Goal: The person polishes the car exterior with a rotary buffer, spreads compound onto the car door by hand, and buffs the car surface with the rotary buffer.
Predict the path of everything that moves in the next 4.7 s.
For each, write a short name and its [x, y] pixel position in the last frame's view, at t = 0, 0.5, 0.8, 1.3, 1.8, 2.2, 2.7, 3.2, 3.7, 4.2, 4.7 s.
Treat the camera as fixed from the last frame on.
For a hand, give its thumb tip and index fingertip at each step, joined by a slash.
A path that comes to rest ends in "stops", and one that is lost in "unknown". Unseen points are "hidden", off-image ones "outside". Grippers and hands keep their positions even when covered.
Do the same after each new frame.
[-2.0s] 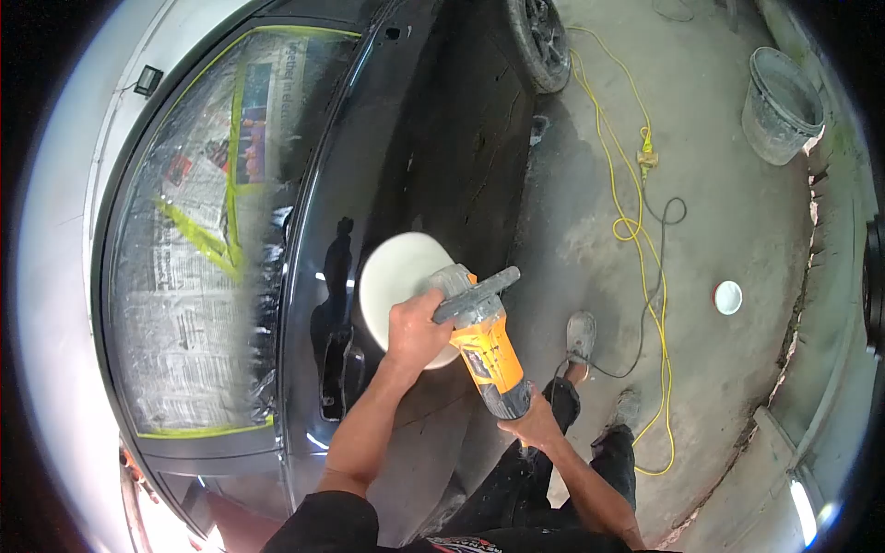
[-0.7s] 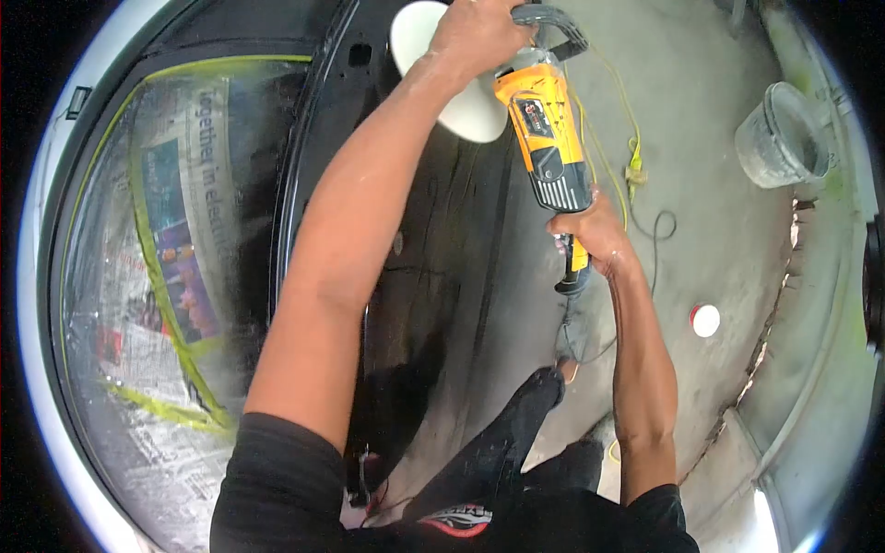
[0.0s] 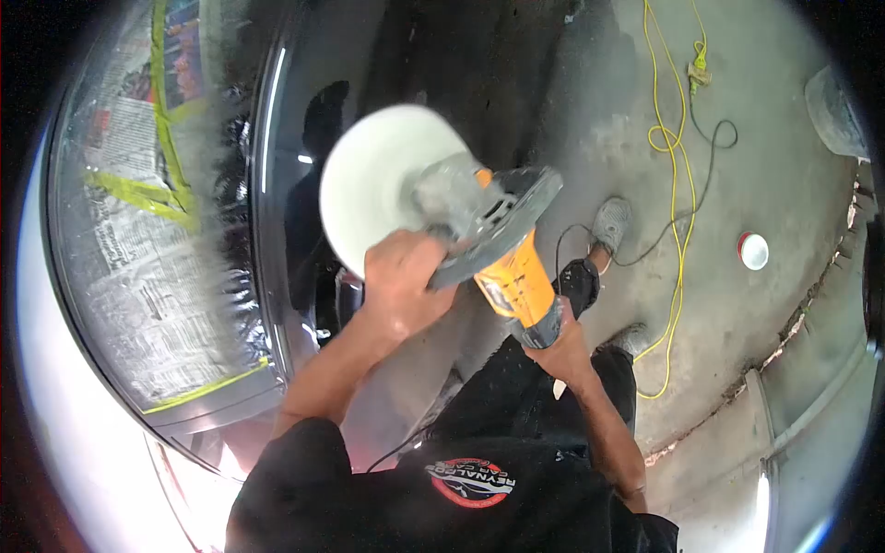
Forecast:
orange and grey rotary buffer with white pad: [470, 228] [486, 177] [526, 55] [500, 195] [536, 64] [495, 174] [430, 337] [445, 280] [459, 159] [429, 243] [410, 381]
left hand: [450, 260]/[445, 253] [472, 191]/[482, 169] [525, 41]/[518, 17] [510, 196]/[488, 207] [543, 103]/[532, 98] [522, 248]/[509, 254] [447, 384]/[448, 384] [465, 335]/[465, 344] [453, 218]/[444, 225] [415, 312]/[413, 314] [399, 430]/[395, 429]
right hand: [524, 339]/[545, 296] [532, 302]/[557, 254] [557, 209]/[586, 169] [557, 280]/[572, 238] [605, 156]/[622, 115] [581, 185]/[578, 149] [510, 281]/[483, 258] [532, 254]/[515, 223] [584, 172]/[579, 131] [582, 200]/[573, 151] [531, 295]/[495, 280]

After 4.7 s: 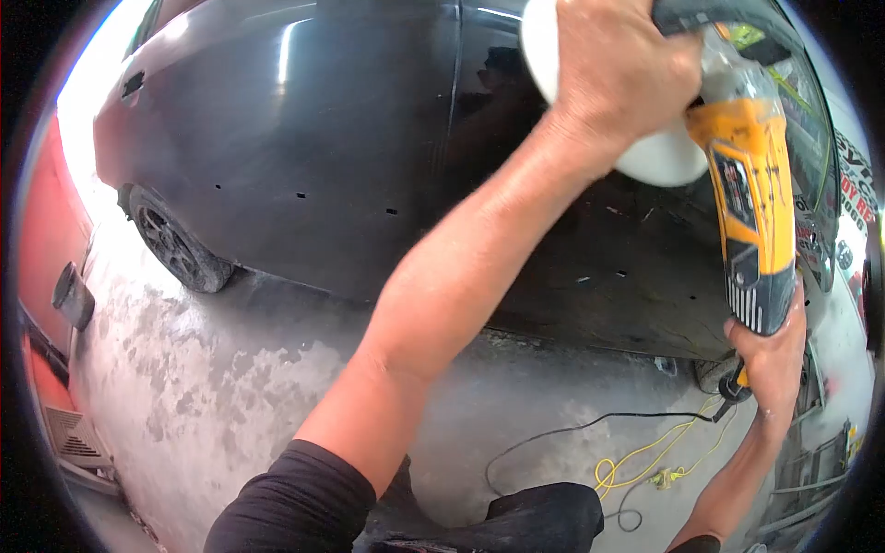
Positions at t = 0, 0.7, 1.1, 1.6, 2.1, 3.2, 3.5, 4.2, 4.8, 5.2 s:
orange and grey rotary buffer with white pad: [719, 111] [536, 77] [458, 208] [476, 167] [481, 201] [567, 201] [640, 266] [698, 199] stops
left hand: [686, 21]/[672, 15] outside [373, 233]/[360, 241] [370, 183]/[353, 195] [398, 220]/[383, 228] [507, 187]/[500, 192] [629, 271]/[629, 271] [735, 135]/[713, 112] [729, 145]/[709, 119] [725, 154]/[714, 126]
right hand: [738, 320]/[774, 262] [630, 294]/[663, 216] [555, 365]/[590, 310] [543, 350]/[589, 295] [540, 367]/[585, 318] [560, 386]/[609, 341] [615, 423]/[658, 391] [743, 407]/[756, 338] [745, 408]/[760, 336] [736, 412]/[762, 342]

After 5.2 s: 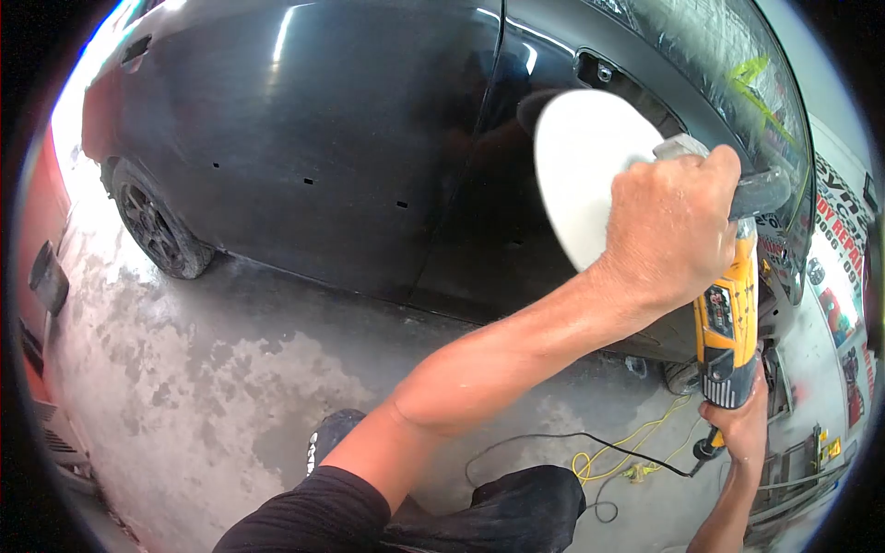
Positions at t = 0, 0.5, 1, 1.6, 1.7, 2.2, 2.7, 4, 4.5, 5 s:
orange and grey rotary buffer with white pad: [691, 235] [688, 238] [687, 255] [538, 255] [555, 261] [684, 276] [566, 209] [481, 295] [511, 193] [519, 107]
left hand: [718, 210]/[714, 190] [713, 210]/[705, 190] [723, 233]/[718, 215] [501, 268]/[493, 281] [528, 272]/[514, 283] [684, 285]/[691, 277] [479, 173]/[490, 160] [449, 348]/[435, 342] [444, 227]/[424, 223] [396, 9]/outside
right hand: [705, 411]/[729, 354] [699, 408]/[720, 358] [688, 422]/[707, 376] [558, 393]/[599, 351] [561, 394]/[602, 356] [646, 416]/[685, 389] [562, 361]/[601, 319] [528, 394]/[561, 357] [537, 345]/[585, 303] [515, 308]/[566, 245]

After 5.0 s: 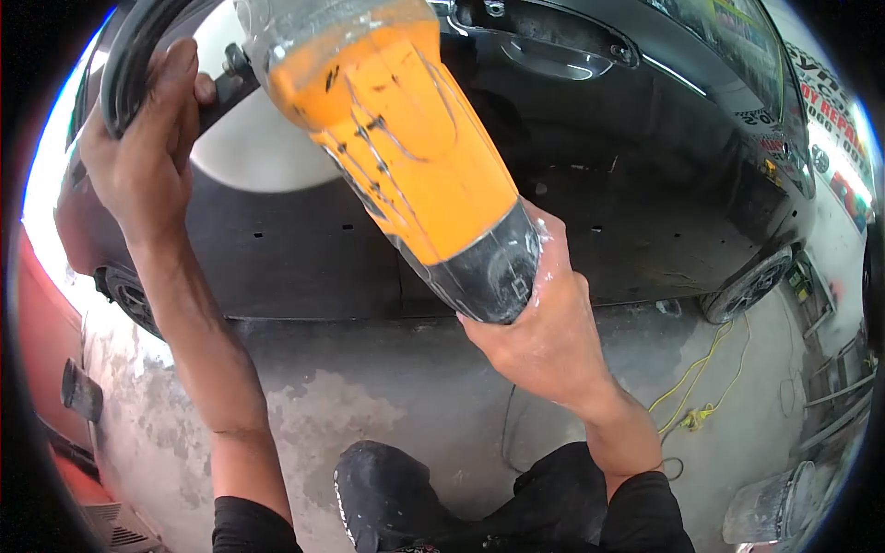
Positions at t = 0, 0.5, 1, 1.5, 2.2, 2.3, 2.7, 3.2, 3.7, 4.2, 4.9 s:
orange and grey rotary buffer with white pad: [353, 76] [602, 65] [764, 209] [619, 289] [577, 341] [598, 339] [554, 352] [501, 364] [615, 351] [636, 334] [549, 327]
left hand: [182, 65]/[192, 47] outside [794, 129]/[791, 118] [604, 320]/[609, 314] [566, 370]/[582, 364] [594, 361]/[607, 355] [550, 380]/[562, 373] [497, 397]/[508, 392] [628, 358]/[633, 353] [641, 350]/[654, 344] [561, 380]/[554, 363]
right hand: [472, 307]/[514, 211] [588, 302]/[634, 227] [706, 311]/[734, 282] [603, 389]/[635, 359] [544, 426]/[572, 404] [552, 421]/[580, 405] [534, 434]/[559, 414] [508, 441]/[527, 416] [560, 427]/[583, 415] [576, 411]/[603, 400] [543, 403]/[573, 374]

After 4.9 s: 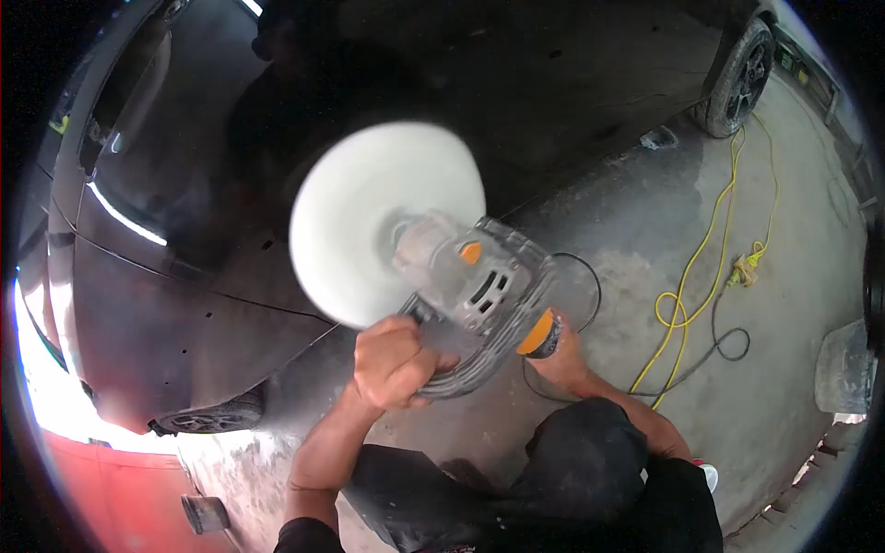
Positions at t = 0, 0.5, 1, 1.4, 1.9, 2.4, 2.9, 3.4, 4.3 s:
orange and grey rotary buffer with white pad: [456, 276] [440, 275] [601, 161] [481, 222] [307, 330] [232, 261] [266, 240] [361, 64] outside
left hand: [457, 371]/[434, 355] [464, 365]/[433, 357] [604, 211]/[607, 202] [453, 324]/[445, 311] [293, 429]/[280, 422] [201, 382]/[191, 388] [211, 379]/[194, 382] [213, 196]/[192, 222] outside
right hand: [518, 351]/[545, 299] [522, 344]/[543, 293] [581, 302]/[621, 260] [537, 325]/[567, 277] [455, 354]/[450, 292] [440, 353]/[444, 272] [473, 357]/[494, 277] [578, 304]/[621, 225] [571, 268]/[620, 201]

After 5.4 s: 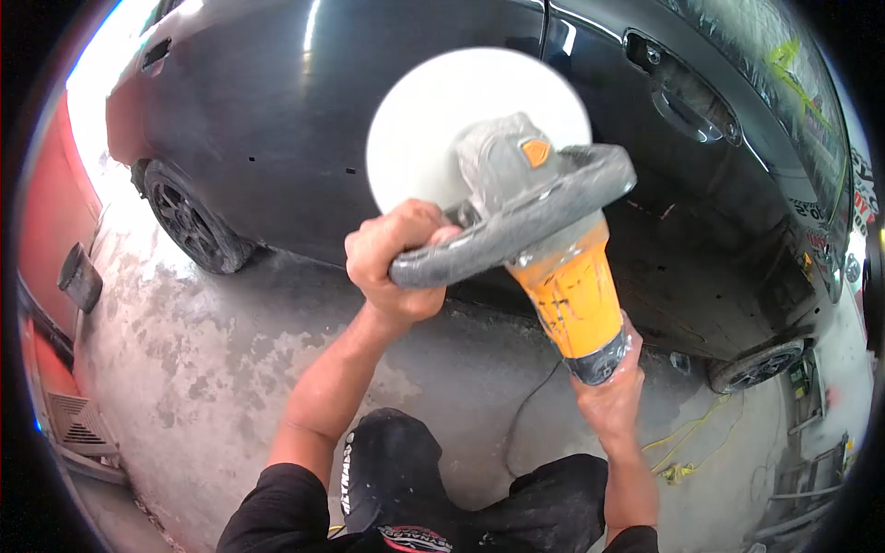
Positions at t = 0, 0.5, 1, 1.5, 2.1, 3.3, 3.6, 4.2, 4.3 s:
orange and grey rotary buffer with white pad: [526, 207] [528, 86] [599, 221] [600, 163] [636, 192] [579, 240] [534, 307] [502, 344] [500, 349]
left hand: [457, 221]/[437, 237] [405, 46]/[389, 38] [565, 223]/[533, 236] [542, 148]/[514, 163] [606, 179]/[578, 183] [523, 299]/[495, 290] [495, 363]/[474, 353] [469, 394]/[466, 381] [466, 398]/[464, 385]
right hand: [580, 359]/[625, 309] [572, 289]/[622, 232] [586, 371]/[636, 333] [590, 341]/[641, 298] [614, 362]/[660, 330] [588, 379]/[635, 341] [575, 400]/[610, 360] [564, 411]/[582, 374] [561, 416]/[578, 378]

